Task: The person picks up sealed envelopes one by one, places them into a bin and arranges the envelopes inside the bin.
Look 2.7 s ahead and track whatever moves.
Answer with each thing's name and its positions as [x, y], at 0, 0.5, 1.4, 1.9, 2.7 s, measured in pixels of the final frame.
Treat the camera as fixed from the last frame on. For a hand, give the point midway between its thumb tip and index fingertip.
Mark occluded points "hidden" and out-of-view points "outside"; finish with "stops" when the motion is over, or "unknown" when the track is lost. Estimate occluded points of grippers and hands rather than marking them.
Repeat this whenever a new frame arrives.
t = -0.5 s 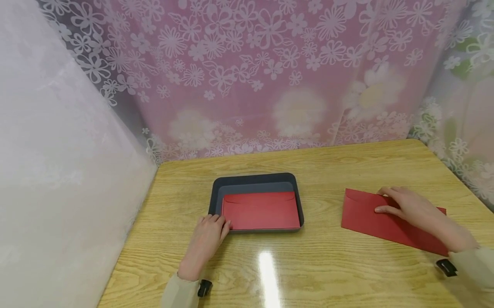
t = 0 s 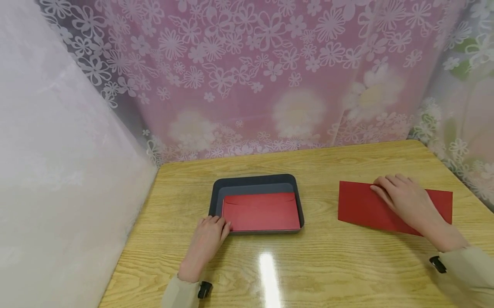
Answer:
red envelope: [394, 209] [385, 198] [308, 183] [272, 184] [259, 211]
right hand: [378, 190] [368, 180] [304, 164] [276, 168] [261, 195]

